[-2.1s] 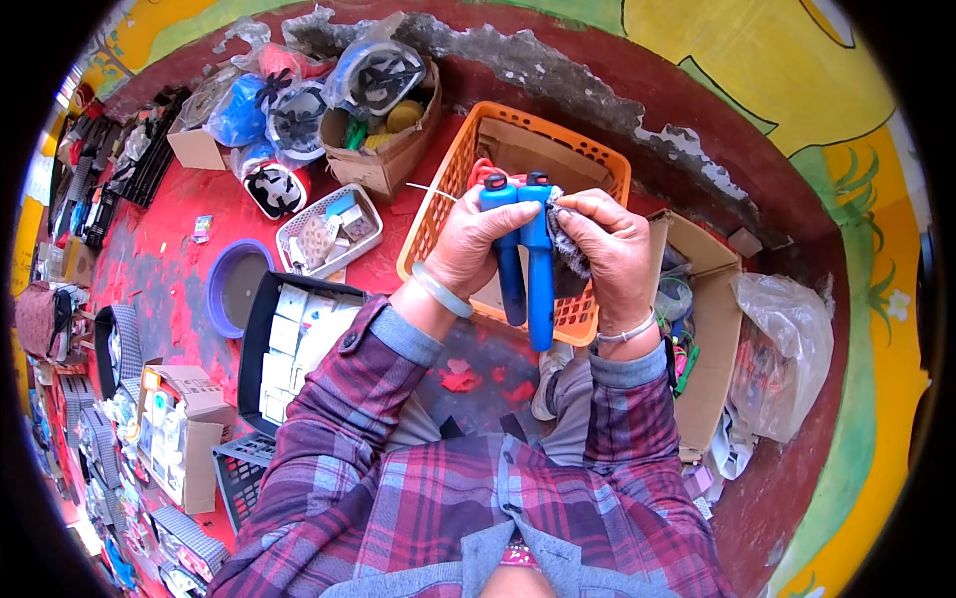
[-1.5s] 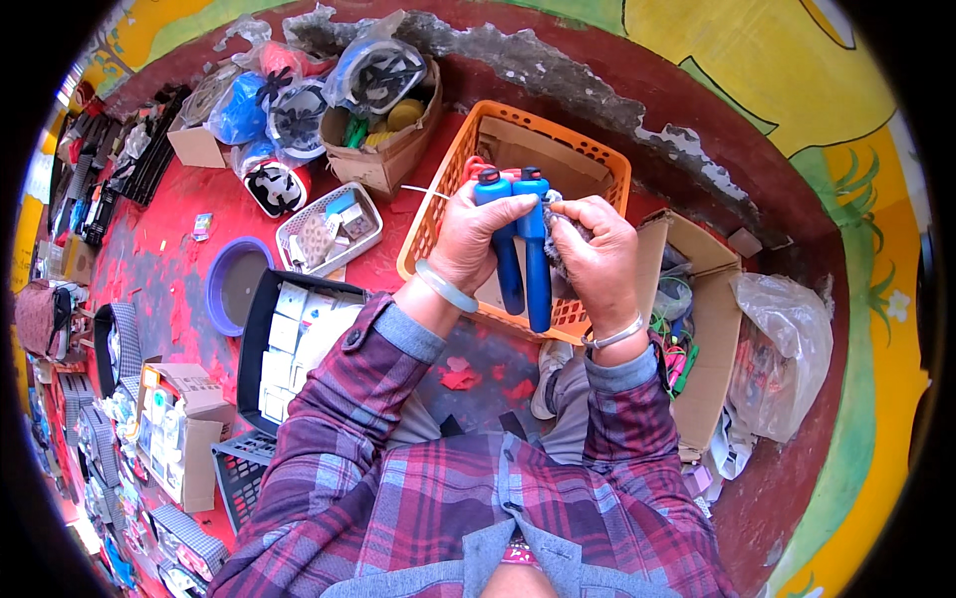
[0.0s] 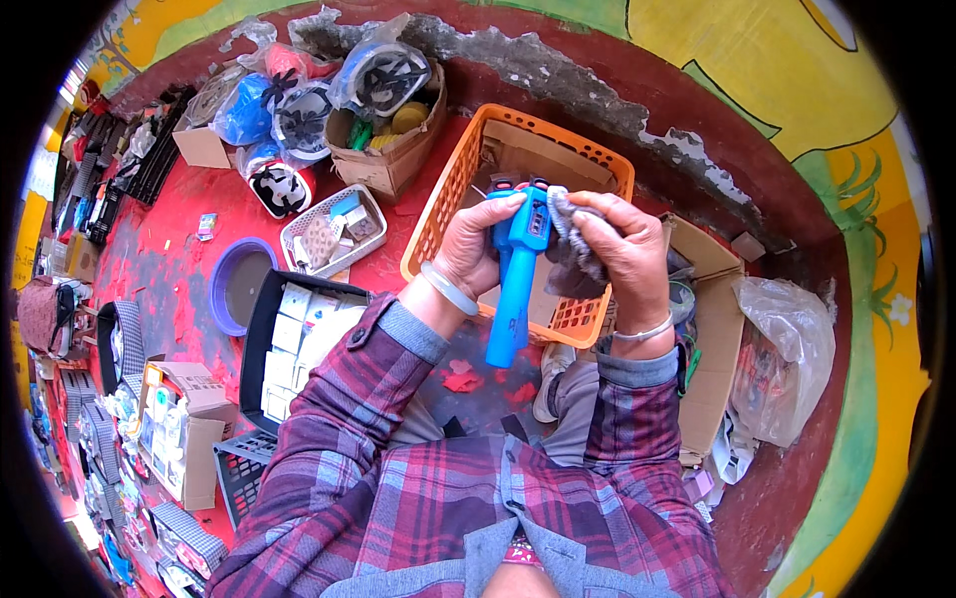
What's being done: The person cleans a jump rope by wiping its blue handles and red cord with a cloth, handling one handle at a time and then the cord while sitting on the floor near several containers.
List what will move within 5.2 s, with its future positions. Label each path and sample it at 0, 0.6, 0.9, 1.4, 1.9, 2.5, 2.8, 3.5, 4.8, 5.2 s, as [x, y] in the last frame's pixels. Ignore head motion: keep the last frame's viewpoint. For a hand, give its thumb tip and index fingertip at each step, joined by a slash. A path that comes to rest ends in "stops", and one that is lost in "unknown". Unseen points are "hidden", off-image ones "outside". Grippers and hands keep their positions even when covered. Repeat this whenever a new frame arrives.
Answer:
jump rope with blue handles and red cord: [521, 239] [526, 261] [524, 255] [517, 233] [500, 211] [507, 222] [511, 224] [478, 203] [500, 180] [508, 183]
gray cloth: [572, 242] [560, 220] [558, 216] [555, 239] [560, 265] [547, 273] [545, 268] [541, 271] [504, 222] [501, 224]
left hand: [516, 196]/[541, 189] [537, 223]/[559, 219] [531, 216]/[550, 212] [511, 189]/[523, 175] [500, 177]/[497, 159] [522, 193]/[506, 172] [533, 202]/[521, 178] [485, 171]/[475, 150] [492, 174]/[498, 163] [505, 180]/[504, 166]
right hand: [580, 219]/[571, 201] [570, 232]/[568, 219] [568, 229]/[566, 219] [557, 224]/[554, 217] [561, 224]/[549, 216] [529, 240]/[530, 235] [527, 239]/[531, 238] [519, 255]/[514, 253] [498, 233]/[517, 197] [493, 236]/[517, 229]

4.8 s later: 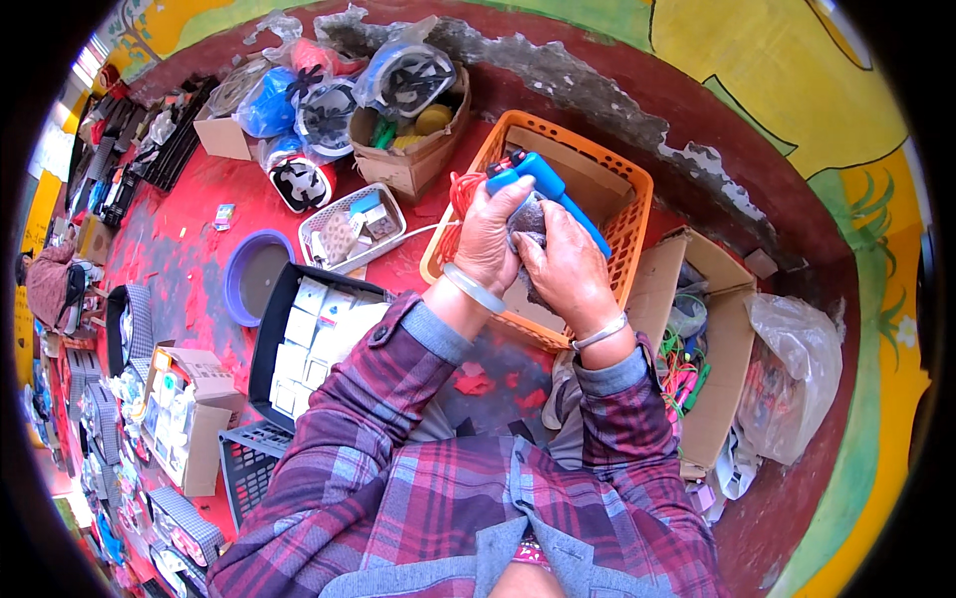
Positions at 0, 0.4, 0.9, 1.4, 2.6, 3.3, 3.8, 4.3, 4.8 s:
jump rope with blue handles and red cord: [526, 185] [534, 189] [505, 184] [487, 184] [601, 210] [556, 260] [537, 241] [547, 249] [534, 239]
gray cloth: [527, 227] [524, 229] [521, 267] [604, 290] [624, 261] [607, 279] [592, 253] [583, 284] [610, 284]
left hand: [520, 179]/[525, 169] [531, 186]/[530, 173] [496, 161]/[491, 155] [492, 157]/[489, 139] [552, 296]/[571, 257] [562, 240]/[569, 226] [550, 236]/[557, 221] [560, 260]/[570, 250] [541, 244]/[549, 224]
right hand: [522, 237]/[541, 203] [517, 240]/[540, 234] [507, 261]/[514, 256] [593, 267]/[588, 271] [660, 218]/[635, 204] [609, 214]/[576, 219] [608, 251]/[593, 196] [567, 255]/[562, 209] [605, 274]/[589, 250]

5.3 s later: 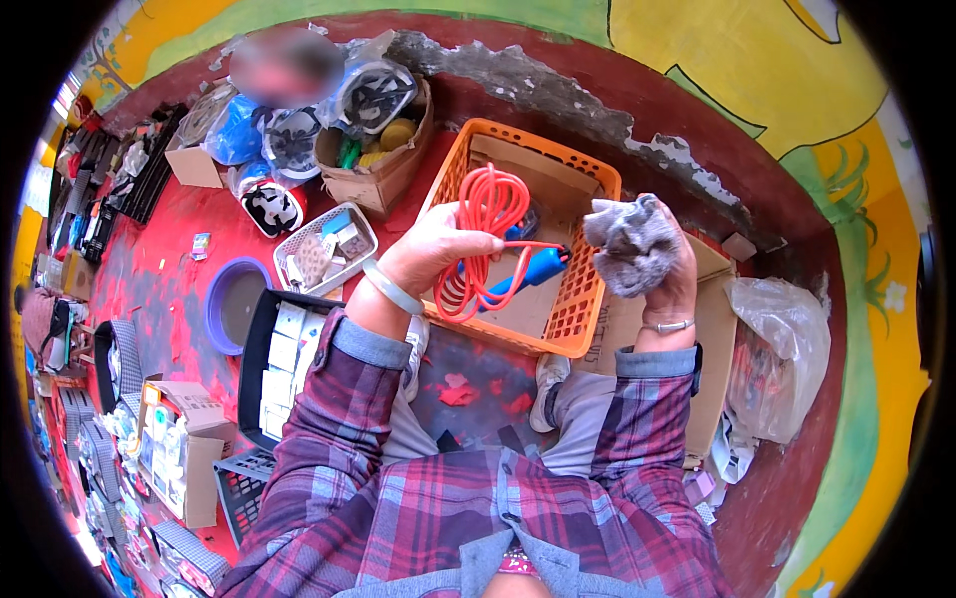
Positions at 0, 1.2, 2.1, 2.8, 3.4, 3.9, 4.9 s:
jump rope with blue handles and red cord: [488, 239] [504, 247] [520, 281] [536, 253] [533, 234] [533, 234] [555, 266]
gray cloth: [632, 245] [568, 275] [550, 240] [605, 230] [579, 229] [623, 226] [614, 259]
left hand: [498, 242]/[505, 225] [519, 249]/[522, 236] [537, 277]/[544, 267] [529, 263]/[534, 253] [522, 227]/[529, 214] [521, 235]/[524, 223] [544, 272]/[548, 264]
right hand: [659, 210]/[635, 194] [561, 270]/[552, 237] [537, 229]/[548, 208] [625, 204]/[595, 185] [578, 211]/[578, 200] [676, 207]/[643, 178] [673, 206]/[648, 207]

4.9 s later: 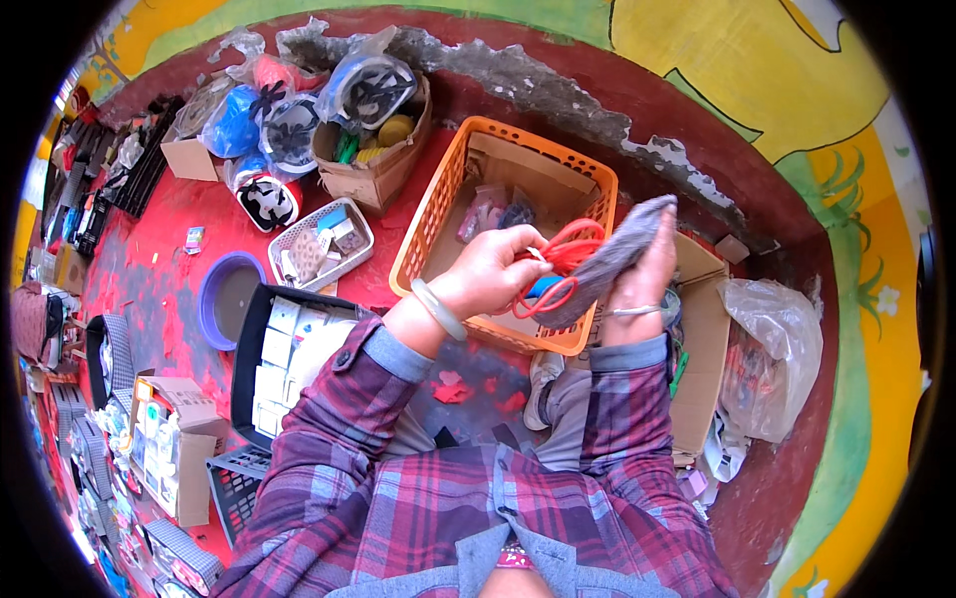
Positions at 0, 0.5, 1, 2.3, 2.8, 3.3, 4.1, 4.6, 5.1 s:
jump rope with blue handles and red cord: [556, 263] [541, 254] [545, 269] [528, 230] [553, 262] [548, 254] [509, 213] [525, 226] [497, 201]
gray cloth: [612, 257] [593, 234] [590, 218] [599, 246] [590, 220] [631, 238] [545, 225] [622, 232] [559, 240]
left hand: [545, 268]/[549, 261] [539, 249]/[545, 243] [551, 268]/[549, 257] [526, 225]/[524, 219] [553, 278]/[544, 256] [537, 272]/[541, 243] [506, 219]/[508, 195] [500, 194]/[518, 196] [489, 187]/[504, 179]
right hand: [672, 207]/[647, 207] [591, 212]/[592, 183] [596, 202]/[588, 194] [622, 208]/[624, 192] [569, 220]/[577, 204] [684, 209]/[660, 200] [559, 230]/[543, 202] [656, 207]/[657, 182] [560, 224]/[568, 202]

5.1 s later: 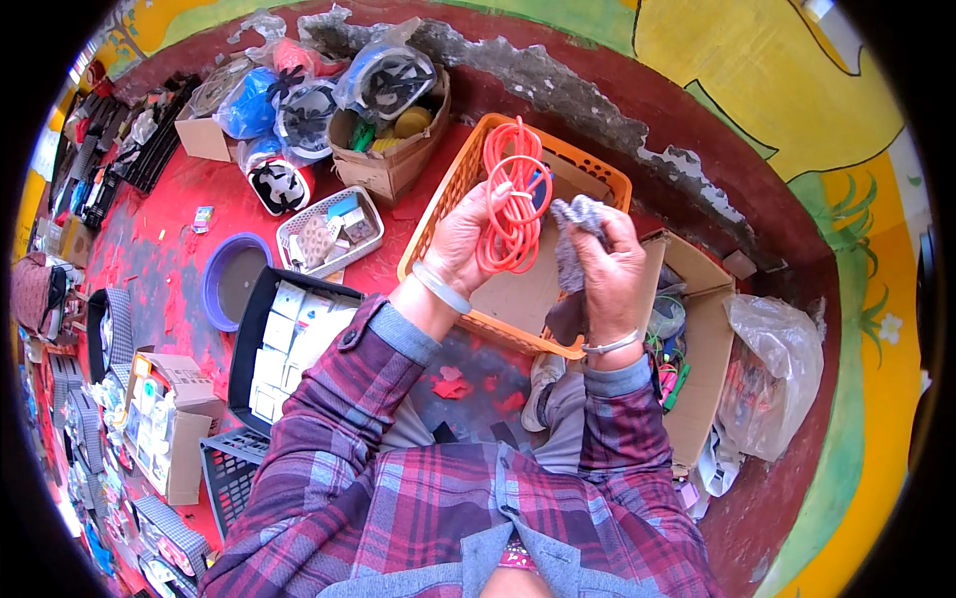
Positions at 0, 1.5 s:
gray cloth: [574, 242] [523, 269]
right hand: [575, 227]/[585, 205] [519, 260]/[515, 244]

